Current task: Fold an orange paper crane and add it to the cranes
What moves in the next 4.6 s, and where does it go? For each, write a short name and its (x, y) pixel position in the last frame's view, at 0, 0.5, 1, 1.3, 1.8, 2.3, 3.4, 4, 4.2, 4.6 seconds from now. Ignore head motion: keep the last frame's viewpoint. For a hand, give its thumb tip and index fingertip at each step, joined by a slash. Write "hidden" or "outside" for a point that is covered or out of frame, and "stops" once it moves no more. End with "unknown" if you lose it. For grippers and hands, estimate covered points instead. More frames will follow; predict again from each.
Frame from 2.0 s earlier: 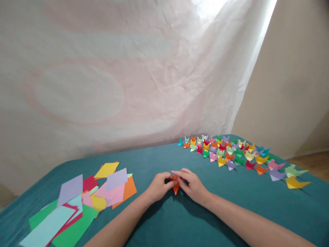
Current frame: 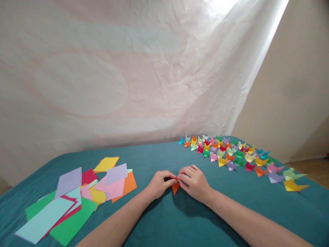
orange paper crane: (175, 186) (176, 186) (175, 186) (174, 186) (174, 186) (174, 184) (176, 179) stops
left hand: (177, 181)/(179, 182) (177, 181)/(179, 182) (176, 180)/(178, 181) (177, 179)/(179, 180) (177, 179)/(179, 180) (176, 177)/(178, 179) (177, 175)/(178, 176) stops
right hand: (180, 179)/(178, 182) (181, 178)/(178, 180) (182, 179)/(179, 180) (181, 179)/(178, 180) (181, 180)/(179, 181) (181, 180)/(179, 180) (181, 176)/(179, 179) (182, 174)/(179, 175) stops

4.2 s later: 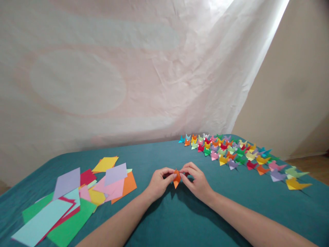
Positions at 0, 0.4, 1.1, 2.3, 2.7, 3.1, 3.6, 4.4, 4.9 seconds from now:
right hand: (182, 174)/(179, 174) (182, 175)/(179, 175) (182, 174)/(179, 174) (180, 182)/(178, 181) (179, 182)/(178, 182) (179, 182)/(178, 182) (178, 180)/(176, 181) (177, 179)/(175, 184) (178, 177)/(177, 184)

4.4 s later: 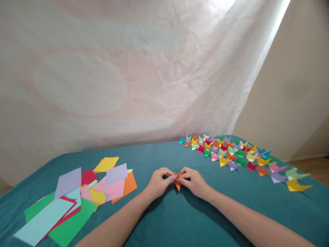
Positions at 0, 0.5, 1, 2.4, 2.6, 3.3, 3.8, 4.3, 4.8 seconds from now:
right hand: (177, 179)/(176, 184) (178, 178)/(178, 185) (178, 178)/(178, 186) (179, 176)/(181, 183) (179, 176)/(181, 183) (179, 175)/(180, 181) (179, 175)/(179, 177) stops

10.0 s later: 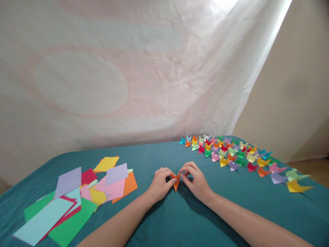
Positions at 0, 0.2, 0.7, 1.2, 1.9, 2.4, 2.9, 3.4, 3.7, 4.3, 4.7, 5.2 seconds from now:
orange paper crane: (176, 181) (176, 181) (176, 181) (176, 180) (176, 177) (177, 172) (176, 171) (179, 174) (179, 176) (178, 177) stops
left hand: (177, 179)/(176, 182) (177, 179)/(176, 182) (177, 180)/(177, 182) (176, 178)/(176, 181) (175, 175)/(175, 172) (179, 178)/(178, 173) (178, 176)/(177, 173) (178, 174)/(177, 175) (178, 176)/(178, 175) (174, 173)/(176, 172) stops
right hand: (184, 175)/(180, 173) (184, 175)/(181, 175) (184, 176)/(181, 176) (184, 177)/(180, 173) (182, 176)/(181, 179) (182, 175)/(181, 176) (181, 180)/(177, 177) (180, 175)/(180, 173) (181, 175)/(180, 177) (180, 177)/(182, 181) stops

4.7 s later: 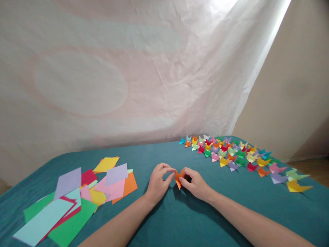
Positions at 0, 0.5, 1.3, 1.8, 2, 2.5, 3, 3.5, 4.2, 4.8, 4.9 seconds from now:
orange paper crane: (178, 178) (179, 179) (180, 174) (185, 175) (200, 172) (248, 167) (243, 169) (243, 168) (245, 169) (187, 187) (182, 185)
left hand: (174, 174)/(177, 172) (174, 174)/(177, 172) (177, 175)/(177, 167) (177, 177)/(178, 170) (178, 176)/(178, 171) (178, 176)/(179, 172) (178, 178)/(180, 174) (178, 178)/(181, 175) (179, 178)/(181, 175) (185, 192)/(186, 189) (183, 191)/(184, 192)
right hand: (180, 179)/(182, 182) (181, 179)/(183, 182) (182, 174)/(180, 174) (185, 174)/(184, 175) (202, 171)/(201, 173) (252, 167)/(250, 169) (245, 170)/(245, 172) (243, 169)/(242, 170) (247, 170)/(246, 168) (191, 187)/(187, 186) (185, 184)/(182, 185)

